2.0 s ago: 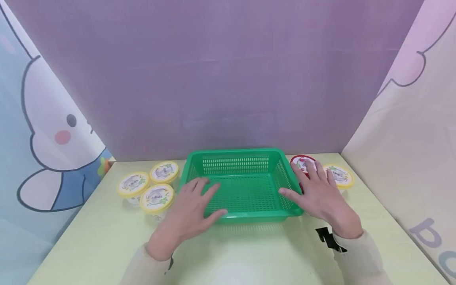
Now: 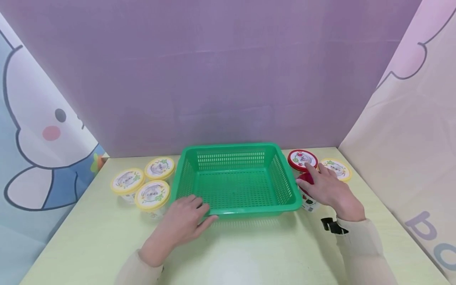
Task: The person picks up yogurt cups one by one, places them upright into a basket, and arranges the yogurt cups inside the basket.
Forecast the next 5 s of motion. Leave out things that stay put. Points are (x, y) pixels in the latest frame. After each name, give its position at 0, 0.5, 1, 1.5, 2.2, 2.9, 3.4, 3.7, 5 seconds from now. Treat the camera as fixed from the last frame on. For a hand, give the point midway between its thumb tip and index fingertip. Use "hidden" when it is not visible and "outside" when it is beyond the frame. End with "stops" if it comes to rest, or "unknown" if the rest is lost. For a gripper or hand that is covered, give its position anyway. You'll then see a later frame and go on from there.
cow-print yogurt cup with magenta lid: (311, 192) (311, 192) (310, 191) (311, 191) (312, 182) (309, 165) (298, 157) (291, 155) (269, 154)
right hand: (299, 173) (300, 178) (301, 177) (301, 179) (305, 169) (302, 154) (289, 144) (281, 141) (259, 143)

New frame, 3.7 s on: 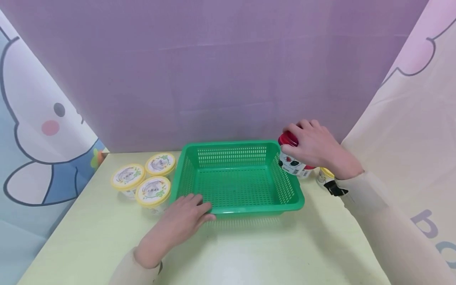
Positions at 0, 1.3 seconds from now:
cow-print yogurt cup with magenta lid: (294, 153) (271, 152)
right hand: (284, 139) (260, 140)

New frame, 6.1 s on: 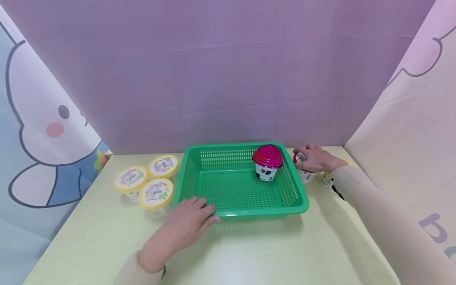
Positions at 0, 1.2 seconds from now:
yogurt cup with red-rimmed lid: (307, 165) (311, 152)
right hand: (293, 159) (299, 141)

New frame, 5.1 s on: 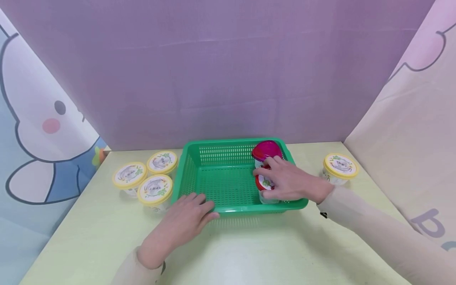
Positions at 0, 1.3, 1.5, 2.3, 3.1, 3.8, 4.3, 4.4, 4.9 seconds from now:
yogurt cup with red-rimmed lid: (270, 188) (253, 189) (250, 188) (239, 187) stops
right hand: (258, 185) (240, 190) (237, 190) (225, 190) (219, 189) (235, 169) unknown

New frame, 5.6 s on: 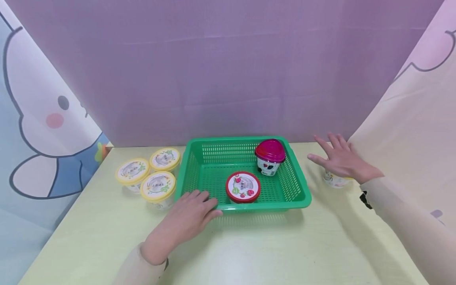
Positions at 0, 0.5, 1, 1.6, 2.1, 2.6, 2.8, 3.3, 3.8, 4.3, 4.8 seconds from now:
yogurt cup with yellow-rimmed lid: (340, 172) (340, 172) (340, 172) (339, 171) (334, 168) (327, 164) (325, 164) (322, 160) (314, 160) (301, 162) (289, 167)
right hand: (312, 146) (320, 150) (324, 156) (327, 159) (321, 156) (313, 152) (310, 152) (308, 148) (301, 147) (289, 150) (276, 157)

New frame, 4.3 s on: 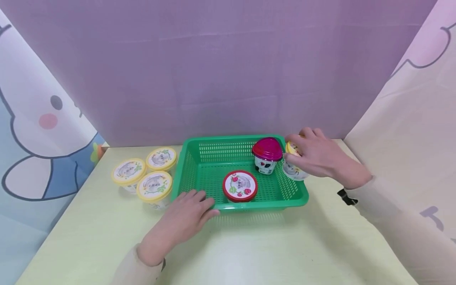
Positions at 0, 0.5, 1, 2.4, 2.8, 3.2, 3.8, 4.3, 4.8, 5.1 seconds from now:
yogurt cup with yellow-rimmed lid: (298, 161) (286, 165) (276, 175) (273, 186) stops
right hand: (286, 148) (273, 155) (263, 168) (256, 187) (254, 187) (257, 180) (270, 169) (273, 182) (271, 201) (273, 209)

